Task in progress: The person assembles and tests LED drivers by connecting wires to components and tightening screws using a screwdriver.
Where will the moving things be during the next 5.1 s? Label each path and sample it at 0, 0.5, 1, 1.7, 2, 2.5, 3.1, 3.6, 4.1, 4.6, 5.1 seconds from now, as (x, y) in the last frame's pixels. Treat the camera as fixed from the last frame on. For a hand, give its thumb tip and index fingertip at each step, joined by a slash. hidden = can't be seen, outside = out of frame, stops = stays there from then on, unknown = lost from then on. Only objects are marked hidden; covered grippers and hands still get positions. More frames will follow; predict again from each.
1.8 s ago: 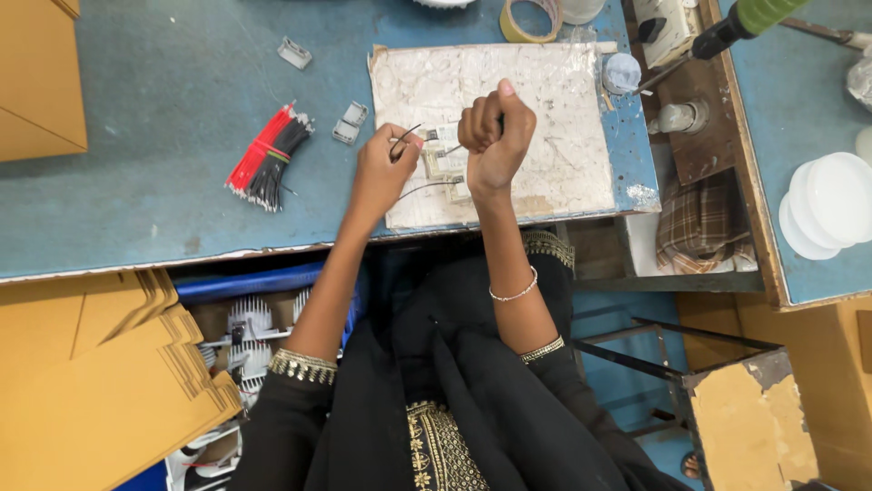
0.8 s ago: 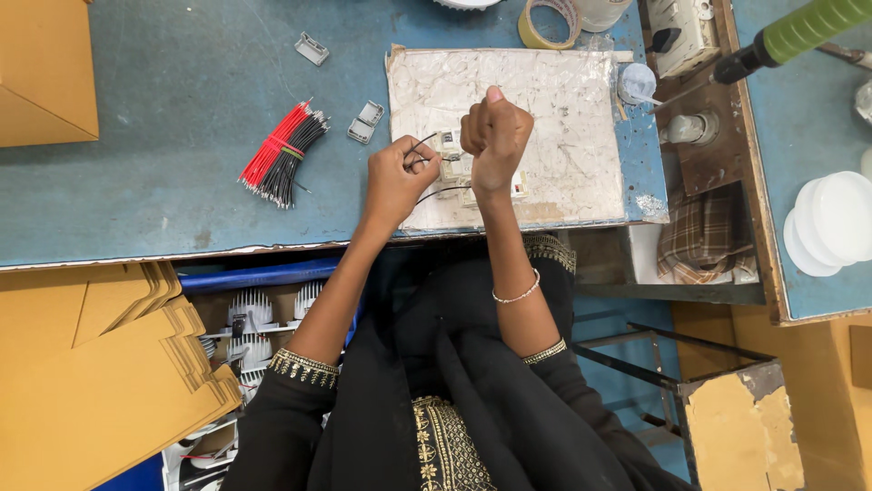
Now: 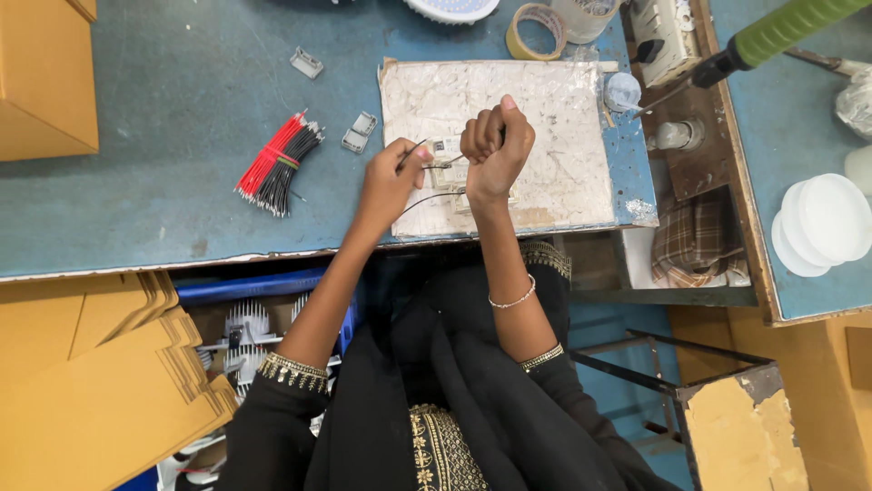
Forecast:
green-handled screwdriver: (462, 155) (464, 141) hidden hidden hidden hidden (339, 171) (313, 183) (308, 181) (304, 184) (461, 180)
short black wire: (411, 150) (429, 133) (439, 155) (441, 158) (451, 161) (429, 200) stops
short red wire: hidden hidden hidden hidden hidden hidden hidden hidden (277, 119) (252, 75) (381, 92)
left hand: (424, 151)/(426, 162) (417, 133)/(412, 129) (431, 155)/(423, 155) (432, 158)/(425, 155) (434, 158)/(429, 153) (339, 116)/(314, 102) (278, 124)/(275, 126) (280, 123)/(288, 127) (276, 120)/(283, 126) (240, 50)/(254, 73) (380, 100)/(381, 101)
right hand: (512, 98)/(501, 148) (504, 82)/(495, 131) (485, 91)/(484, 137) (485, 89)/(483, 136) (485, 89)/(483, 134) (491, 107)/(484, 151) (310, 173)/(314, 154) (297, 195)/(299, 131) (287, 194)/(288, 122) (287, 195)/(287, 127) (509, 118)/(490, 154)

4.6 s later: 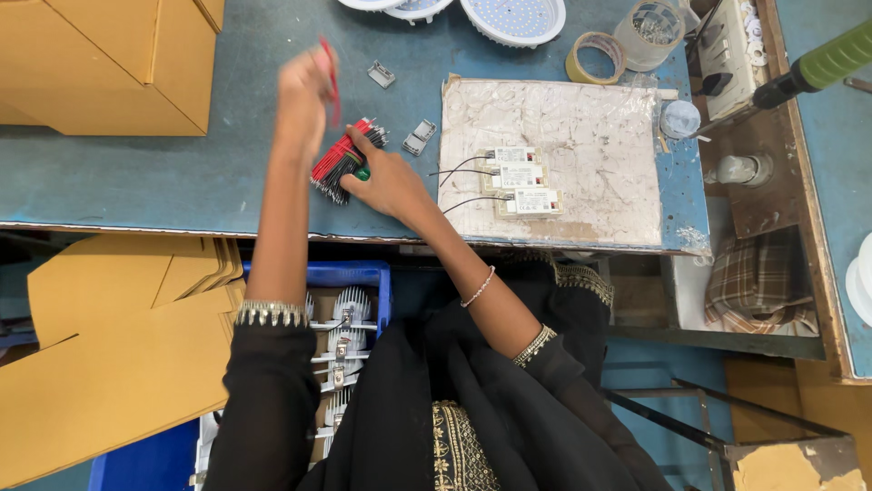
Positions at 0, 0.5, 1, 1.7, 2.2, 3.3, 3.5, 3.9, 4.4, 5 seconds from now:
green-handled screwdriver: (361, 173) (504, 175) (513, 142) (506, 147) (504, 148) (505, 150) (506, 151) (506, 151) (511, 150) (517, 149)
short red wire: (331, 75) (443, 94) (473, 145) (468, 143) (471, 148) (479, 148) (480, 149) (480, 150) (485, 150) (489, 156)
left hand: (324, 53)/(333, 73) (438, 102)/(438, 103) (479, 152)/(477, 153) (476, 158)/(472, 158) (481, 161)/(473, 161) (488, 158)/(476, 161) (490, 157)/(478, 160) (491, 156)/(479, 160) (495, 155)/(482, 156) (441, 137)/(433, 136)
right hand: (345, 181)/(354, 122) (555, 118)/(534, 153) (572, 73)/(554, 127) (550, 83)/(541, 134) (544, 79)/(540, 130) (541, 85)/(538, 132) (539, 85)/(536, 132) (542, 91)/(536, 137) (536, 93)/(534, 138) (565, 93)/(553, 137)

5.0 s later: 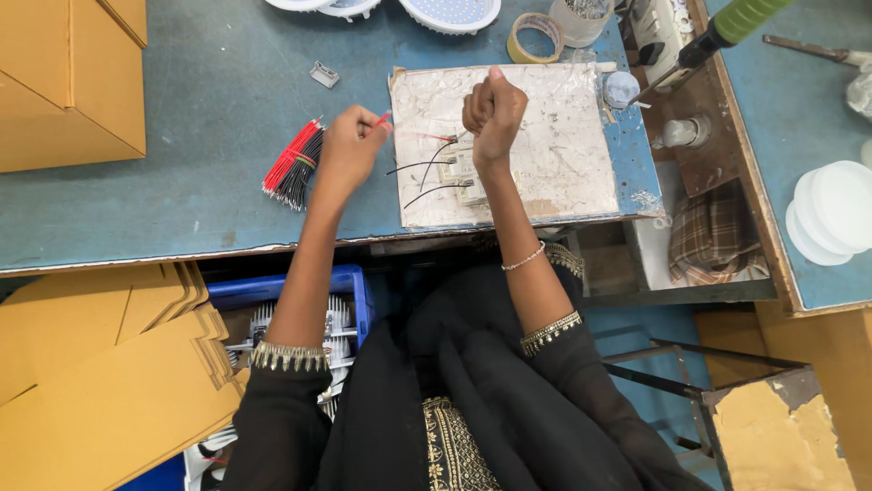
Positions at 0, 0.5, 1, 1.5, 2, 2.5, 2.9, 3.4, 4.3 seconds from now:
green-handled screwdriver: (463, 132) (458, 156) hidden hidden hidden hidden hidden (473, 176) hidden
short red wire: (381, 121) (434, 161) (419, 154) (429, 161) (429, 160) (439, 156) (424, 156) (415, 163) (415, 163)
left hand: (388, 130)/(380, 131) (439, 158)/(428, 151) (435, 148)/(424, 150) (437, 167)/(430, 166) (439, 166)/(428, 167) (442, 160)/(439, 162) (434, 157)/(426, 157) (439, 173)/(442, 164) (454, 195)/(446, 195)
right hand: (500, 72)/(496, 117) (498, 95)/(493, 142) (490, 98)/(489, 143) (491, 97)/(491, 141) (493, 96)/(491, 140) (488, 101)/(487, 144) (492, 102)/(488, 145) (516, 117)/(511, 161) (507, 129)/(507, 170)

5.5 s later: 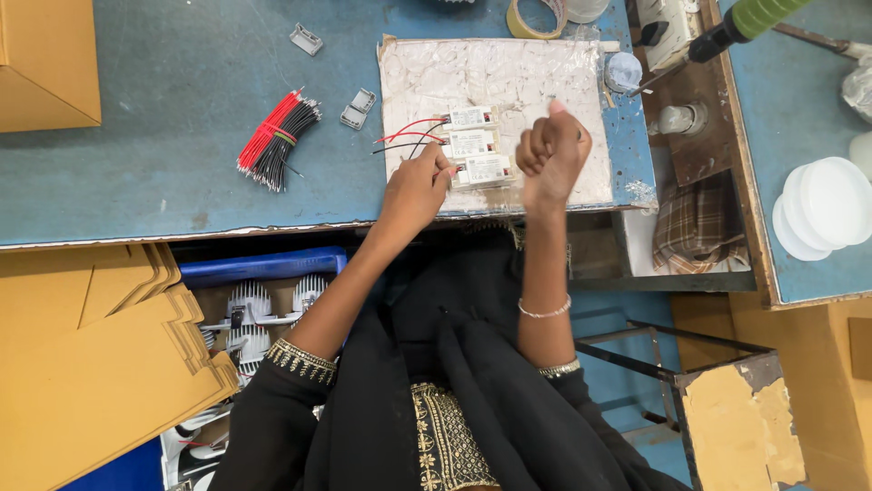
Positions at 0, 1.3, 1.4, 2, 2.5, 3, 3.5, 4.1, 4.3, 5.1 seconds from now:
green-handled screwdriver: hidden (526, 200) (533, 197) (544, 96) (526, 116) (537, 115) stops
white LED driver: (467, 119) (467, 119) (467, 119) (467, 119) (467, 119) (467, 119) (467, 119) (467, 119) (435, 107) hidden
gray plastic end cap: (362, 101) (362, 101) (362, 101) (348, 108) (341, 119) (436, 187) (471, 180) (479, 168) (461, 121) (430, 110)
short red wire: (411, 124) (411, 124) (411, 124) (411, 124) (411, 124) (411, 124) (434, 120) (431, 126) (428, 125) hidden
short red wire: (450, 168) (427, 178) stops
left hand: (453, 169)/(442, 168) (364, 152)/(346, 120) (368, 149)/(345, 110) (351, 117)/(345, 111) (331, 111)/(336, 103) (432, 180)/(421, 159) (441, 128)/(433, 115) (430, 131)/(424, 129) (425, 131)/(423, 128) (423, 124)/(414, 123)
right hand: (556, 106)/(554, 151) (489, 191)/(494, 158) (497, 182)/(499, 156) (526, 98)/(527, 78) (502, 114)/(502, 87) (436, 209)/(436, 171) (470, 197)/(477, 173) (478, 185)/(483, 161) (462, 142)/(464, 113) (437, 131)/(437, 110)

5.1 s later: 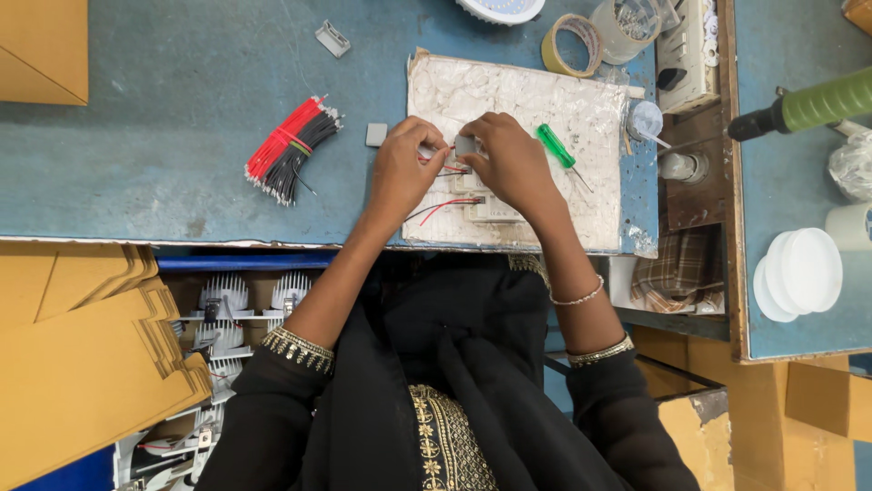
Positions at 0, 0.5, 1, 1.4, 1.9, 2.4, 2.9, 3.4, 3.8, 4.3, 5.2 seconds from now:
white LED driver: hidden hidden (466, 146) (470, 153) (549, 166) (542, 213) (533, 214) (513, 197) (514, 198) (513, 193) (486, 112)
gray plastic end cap: (465, 146) (464, 140) (478, 144) (492, 147) (515, 152) hidden hidden hidden hidden hidden (468, 95)
short black wire: hidden hidden hidden hidden (483, 107) (467, 136) (453, 160) (440, 181) (438, 181) (441, 183) (417, 72)
short red wire: hidden hidden hidden hidden (494, 113) (474, 192) (467, 192) (448, 171) (446, 170) (448, 174) (426, 69)
left hand: (446, 150)/(438, 148) (447, 144)/(440, 142) (450, 153)/(442, 128) (449, 160)/(448, 140) (485, 168)/(462, 128) (507, 211)/(515, 191) (499, 215)/(508, 196) (494, 202)/(503, 182) (489, 202)/(504, 181) (492, 191)/(497, 172) (441, 76)/(446, 76)
right hand: (461, 160)/(464, 138) (464, 162)/(474, 135) (446, 160)/(456, 128) (449, 165)/(470, 143) (477, 167)/(491, 128) (504, 218)/(514, 190) (497, 219)/(505, 197) (499, 208)/(504, 183) (510, 201)/(508, 182) (509, 203)/(515, 176) (553, 187)/(548, 178)

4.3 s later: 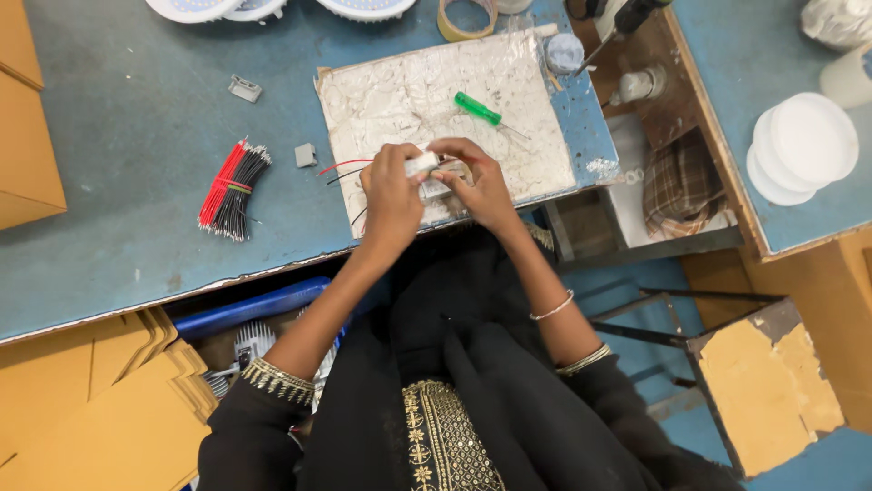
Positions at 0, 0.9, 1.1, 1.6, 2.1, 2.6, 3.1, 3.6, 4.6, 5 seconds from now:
white LED driver: (421, 164) (392, 104) (391, 105) (398, 119) stops
white LED driver: (425, 162) (425, 162) (425, 162) (425, 162) (425, 162) (425, 162) (421, 162) (414, 151) stops
white LED driver: (441, 188) (441, 188) (441, 188) (441, 188) (441, 188) (441, 188) (441, 186) (427, 180) stops
gray plastic end cap: (305, 155) (305, 155) (305, 155) (305, 155) (305, 155) (305, 155) (305, 155) (248, 109) (209, 64) (225, 80)
short black wire: (345, 175) (313, 91) (318, 98) (331, 115) stops
short black wire: hidden (362, 175) (362, 175) (362, 175) (362, 175) (362, 175) (358, 175) (349, 150) stops
short red wire: (343, 164) (316, 86) (318, 95) (327, 111) stops
short red wire: hidden (363, 167) (363, 167) (363, 167) (363, 167) (363, 167) (355, 166) (348, 140) stops
short red wire: (381, 202) (381, 202) (381, 202) (381, 202) (381, 202) (381, 202) (382, 200) (364, 178) stops
left hand: (417, 171)/(413, 151) (351, 88)/(359, 87) (349, 92)/(354, 91) (358, 121)/(356, 127) (338, 183)/(340, 176) (347, 184)/(350, 176) (320, 179)/(293, 147) (250, 123)/(240, 100) (220, 69)/(206, 61) (242, 89)/(226, 72)
right hand: (438, 177)/(436, 151) (477, 149)/(471, 142) (477, 150)/(472, 145) (478, 151)/(472, 146) (543, 431)/(506, 386) (527, 427)/(483, 383) (426, 214)/(409, 160) (416, 202)/(412, 155) (415, 196)/(417, 151) (454, 153)/(450, 124)

